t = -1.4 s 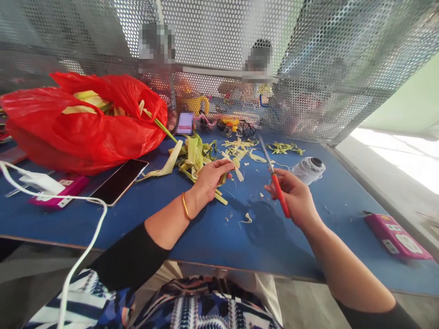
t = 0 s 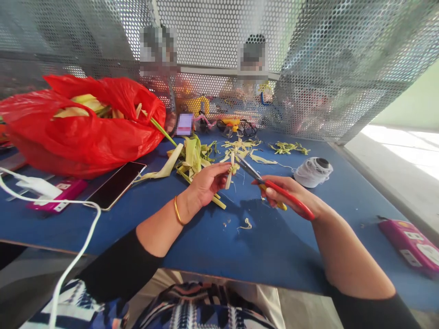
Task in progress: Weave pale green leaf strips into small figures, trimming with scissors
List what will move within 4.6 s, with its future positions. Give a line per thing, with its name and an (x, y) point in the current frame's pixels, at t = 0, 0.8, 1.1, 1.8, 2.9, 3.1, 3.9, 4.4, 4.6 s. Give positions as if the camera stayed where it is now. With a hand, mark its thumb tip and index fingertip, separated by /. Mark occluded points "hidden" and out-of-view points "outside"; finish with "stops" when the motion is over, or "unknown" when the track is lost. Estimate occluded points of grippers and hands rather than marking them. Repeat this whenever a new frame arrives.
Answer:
red and yellow handled scissors: (268, 185) (266, 184) (267, 182) (264, 176) (270, 187) (271, 187) (269, 186) (253, 192) (257, 200)
small woven leaf figure: (232, 169) (233, 170) (234, 170) (242, 177) (225, 158) (227, 158) (226, 158) (230, 165) (236, 170)
left hand: (232, 167)/(232, 167) (234, 170)/(233, 171) (235, 168)/(232, 168) (244, 180)/(240, 175) (227, 160)/(222, 157) (228, 160)/(222, 158) (228, 160)/(223, 157) (232, 163)/(226, 161) (240, 171)/(232, 169)
right hand: (263, 189)/(253, 189) (257, 190)/(253, 195) (254, 189)/(255, 192) (249, 183)/(250, 172) (256, 192)/(256, 179) (255, 193)/(255, 180) (256, 192)/(254, 182) (255, 196)/(258, 190) (251, 180)/(250, 180)

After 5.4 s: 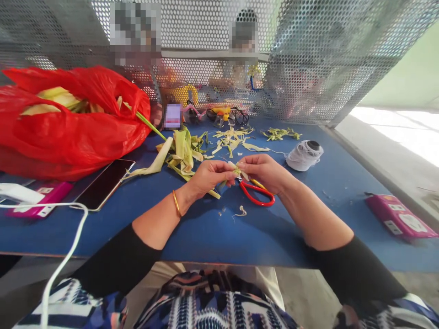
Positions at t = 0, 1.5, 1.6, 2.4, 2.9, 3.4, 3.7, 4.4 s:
red and yellow handled scissors: (251, 188) (251, 188) (251, 188) (251, 188) (251, 188) (251, 188) (251, 188) (240, 179)
small woven leaf figure: (237, 171) (234, 166) (234, 167) (234, 166) (233, 165) (234, 166) (261, 136) (260, 129)
left hand: (243, 177)/(239, 178) (239, 167)/(236, 175) (239, 167)/(235, 175) (241, 168)/(239, 172) (236, 161)/(236, 169) (236, 167)/(233, 172) (221, 156)/(219, 156) (180, 133)/(179, 130)
right hand: (233, 166)/(239, 173) (234, 161)/(238, 166) (234, 161)/(237, 166) (234, 160)/(237, 165) (233, 158)/(238, 165) (233, 165)/(240, 170) (262, 138)/(265, 147) (265, 192)/(253, 174)

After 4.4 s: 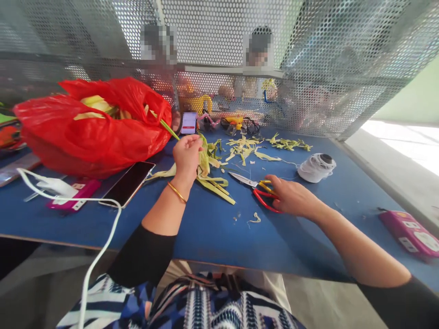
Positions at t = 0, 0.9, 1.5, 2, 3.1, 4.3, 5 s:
red and yellow handled scissors: (258, 187) (277, 192) (248, 159) (285, 177) (264, 168) (294, 187) (294, 187)
wide pale leaf strip: (165, 173) (165, 173) (165, 173) (165, 173) (165, 173) (177, 156) (225, 155)
left hand: (201, 141)/(200, 138) (212, 143)/(213, 143) (214, 144)/(214, 145) (222, 146)/(221, 148) (230, 156)/(230, 157) (182, 141)/(180, 140) (232, 153)/(228, 154)
right hand: (278, 201)/(265, 183) (286, 194)/(276, 193) (252, 164)/(249, 164) (287, 184)/(291, 175) (269, 175)/(267, 175) (217, 165)/(219, 166) (244, 165)/(242, 165)

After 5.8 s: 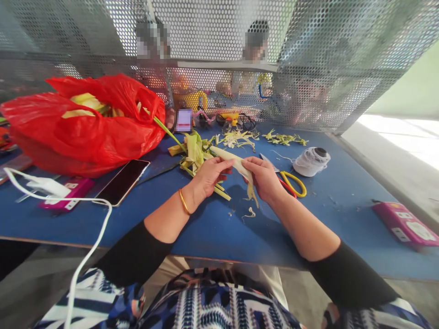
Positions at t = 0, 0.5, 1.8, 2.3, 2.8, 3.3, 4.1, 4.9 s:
wide pale leaf strip: (237, 164) (239, 168) (284, 142) (234, 153) (221, 163) (240, 179) (239, 179) (249, 138)
left hand: (236, 161)/(233, 162) (238, 163)/(236, 166) (219, 151)/(214, 161) (242, 161)/(240, 163) (222, 149)/(219, 154) (253, 174)/(242, 173) (240, 167)/(238, 172) (244, 172)/(240, 166)
right hand: (239, 161)/(243, 167) (237, 164)/(241, 170) (283, 140)/(288, 151) (248, 164)/(243, 166) (230, 182)/(236, 190) (236, 163)/(243, 168) (247, 161)/(240, 162) (259, 150)/(261, 156)

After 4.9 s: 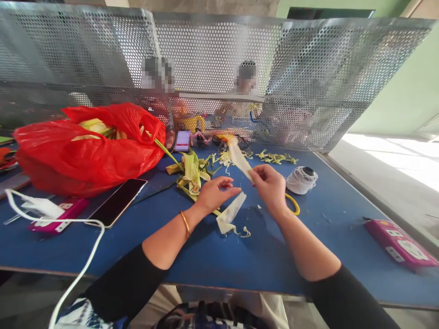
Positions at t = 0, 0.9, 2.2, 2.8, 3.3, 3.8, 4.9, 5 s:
wide pale leaf strip: (241, 160) (212, 172) (272, 178) stops
split pale leaf strip: (231, 212) (231, 212) (238, 199) (254, 186) (271, 159) (257, 178) (277, 164) (272, 177)
left hand: (238, 190)/(234, 184) (220, 174)/(218, 179) (230, 199)/(229, 201) (241, 209)/(241, 209) (223, 186)/(224, 177) (216, 175)/(220, 170) (227, 183)/(228, 183) (227, 184)/(229, 183)
right hand: (250, 170)/(253, 175) (252, 172)/(248, 177) (240, 180)/(245, 177) (261, 168)/(261, 172) (285, 162)/(279, 154) (276, 158)/(274, 163) (289, 170)/(284, 166) (284, 172)/(281, 164)

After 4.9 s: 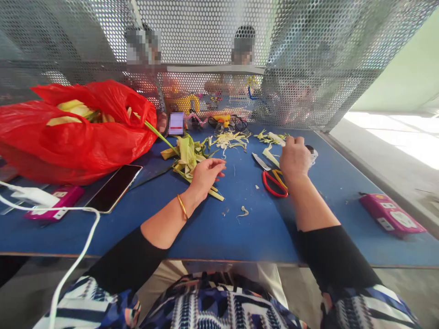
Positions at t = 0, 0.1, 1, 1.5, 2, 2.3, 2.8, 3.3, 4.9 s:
split pale leaf strip: (276, 139) (271, 154) (271, 154) (271, 154) (271, 154) (271, 154) (271, 154) (271, 154) (255, 159)
white thread spool: (311, 155) (311, 155) (297, 159) (283, 155) (302, 135) (288, 138) (251, 150) (293, 149) (308, 162)
left hand: (224, 165)/(225, 164) (224, 166)/(226, 164) (221, 164)/(224, 163) (222, 165)/(224, 164) (226, 167)/(227, 166) (229, 161)/(229, 159) (250, 175)/(245, 176) (223, 159)/(225, 167) (218, 160)/(222, 166)
right hand: (288, 149)/(284, 145) (283, 152)/(281, 143) (287, 153)/(301, 147) (274, 154)/(282, 143) (297, 138)/(309, 124) (294, 142)/(291, 126) (255, 154)/(257, 137) (294, 153)/(292, 134) (255, 155)/(261, 154)

